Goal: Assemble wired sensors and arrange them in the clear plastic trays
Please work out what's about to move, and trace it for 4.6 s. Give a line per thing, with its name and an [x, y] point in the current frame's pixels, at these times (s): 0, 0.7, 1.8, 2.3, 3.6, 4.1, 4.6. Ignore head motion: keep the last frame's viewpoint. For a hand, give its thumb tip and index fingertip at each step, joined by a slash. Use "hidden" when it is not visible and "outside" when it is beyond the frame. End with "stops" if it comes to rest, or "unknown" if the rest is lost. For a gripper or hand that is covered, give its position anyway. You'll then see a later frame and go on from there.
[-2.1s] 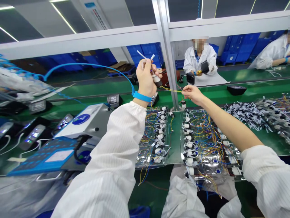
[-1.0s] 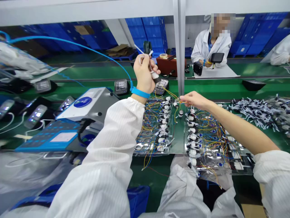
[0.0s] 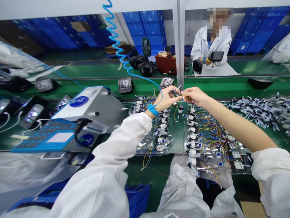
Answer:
white cylindrical sensor with wires and tubes: [174, 93] [176, 88] [164, 113] [180, 145] [179, 158] [194, 164] [192, 162]
left hand: [182, 98]/[179, 94] [181, 90]/[179, 88] [161, 84]/[161, 95] [184, 130]/[183, 134] [186, 148]/[181, 149] [193, 150]/[197, 152] [193, 154]/[195, 156]
right hand: [179, 92]/[182, 96] [181, 85]/[184, 90] [226, 129]/[227, 132] outside [231, 157]/[230, 154] [242, 168]/[242, 163] [207, 160]/[207, 156]

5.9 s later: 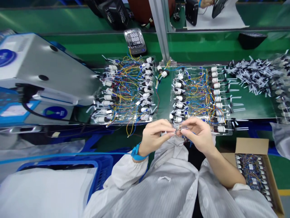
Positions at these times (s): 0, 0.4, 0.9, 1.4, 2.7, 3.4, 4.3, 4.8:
white cylindrical sensor with wires and tubes: [175, 131] [174, 132] [176, 131] [178, 131] [214, 59] [185, 66] [184, 70] [180, 72]
left hand: [175, 133]/[177, 131] [176, 131]/[177, 130] [178, 130]/[180, 129] [180, 131]/[182, 129] [184, 76]/[186, 67] [181, 77]/[181, 76] [179, 80]/[182, 81] [182, 79]/[184, 77]
right hand: [181, 132]/[182, 127] [178, 133]/[180, 129] [180, 131]/[180, 132] [182, 131]/[184, 132] outside/[230, 8] [171, 28]/[175, 31] [191, 68]/[196, 67] [186, 71]/[184, 69]

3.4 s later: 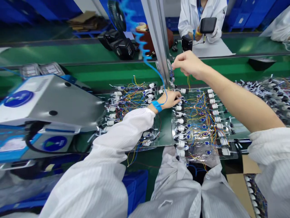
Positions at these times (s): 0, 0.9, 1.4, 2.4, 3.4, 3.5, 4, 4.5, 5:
white cylindrical sensor with wires and tubes: [184, 91] [183, 92] [179, 93] [180, 95] stops
left hand: [181, 100]/[181, 98] [179, 103]/[182, 103] [182, 102]/[184, 99] [175, 102]/[175, 100] [172, 107]/[177, 108] [172, 104]/[177, 103] [176, 100]/[179, 96] [175, 95]/[176, 93] [165, 95]/[166, 94]
right hand: [172, 67]/[175, 69] [190, 92]/[194, 90] [185, 94]/[183, 91] [186, 97]/[185, 97] [186, 99]/[181, 100] [185, 99]/[182, 100] [184, 97]/[182, 96] [185, 93]/[185, 94] [172, 62]/[179, 62]

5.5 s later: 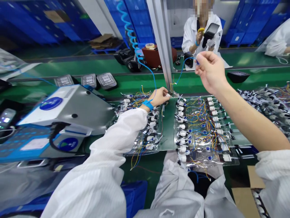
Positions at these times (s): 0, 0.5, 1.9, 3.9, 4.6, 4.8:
white cylindrical sensor with wires and tubes: [168, 96] [159, 105] [176, 166] [189, 89] [179, 100] [180, 103]
left hand: [170, 98]/[168, 93] [142, 115]/[142, 107] [177, 166]/[179, 166] unknown
right hand: [193, 51]/[200, 56] outside [180, 170]/[180, 172] [195, 70]/[196, 70] [179, 91]/[178, 90] [184, 97]/[182, 95]

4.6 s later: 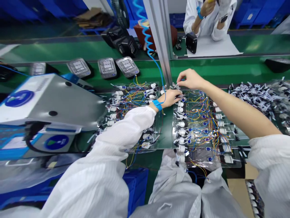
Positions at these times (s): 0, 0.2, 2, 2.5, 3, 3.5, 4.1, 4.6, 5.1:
white cylindrical sensor with wires and tubes: hidden hidden [111, 89] [108, 96] [121, 95] stops
white cylindrical sensor with wires and tubes: [227, 159] [227, 159] [227, 159] [227, 159] [227, 159] [229, 160] [266, 190] [261, 177] [254, 168]
left hand: [181, 99]/[184, 96] [179, 99]/[186, 94] [74, 36]/[74, 43] [103, 85]/[98, 81] unknown
right hand: [179, 84]/[178, 82] [185, 90]/[182, 88] unknown

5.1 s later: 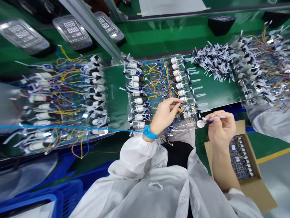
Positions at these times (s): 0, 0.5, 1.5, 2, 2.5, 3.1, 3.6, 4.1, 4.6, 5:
white cylindrical sensor with wires and tubes: [201, 124] [190, 123] [187, 124] [187, 124] [187, 124] [187, 124] [187, 124] [187, 124] [186, 122] [183, 127]
white cylindrical sensor with wires and tubes: [186, 114] [186, 114] [186, 114] [186, 114] [186, 114] [186, 114] [186, 114] [184, 116] [180, 115] [172, 96]
left hand: [180, 105]/[181, 103] [181, 107]/[181, 104] [186, 108]/[187, 108] [184, 106]/[185, 104] [184, 107]/[179, 104] [181, 115]/[184, 113] [182, 115]/[183, 116] [178, 106]/[176, 109] [164, 73]/[160, 80] unknown
right hand: [215, 118]/[218, 118] [217, 115]/[219, 112] [190, 107]/[185, 105] [186, 107]/[189, 106] [185, 116]/[183, 117] [182, 119]/[183, 116] [185, 116]/[185, 115] [186, 122]/[182, 123] [187, 123]/[181, 125] [210, 93]/[199, 91]

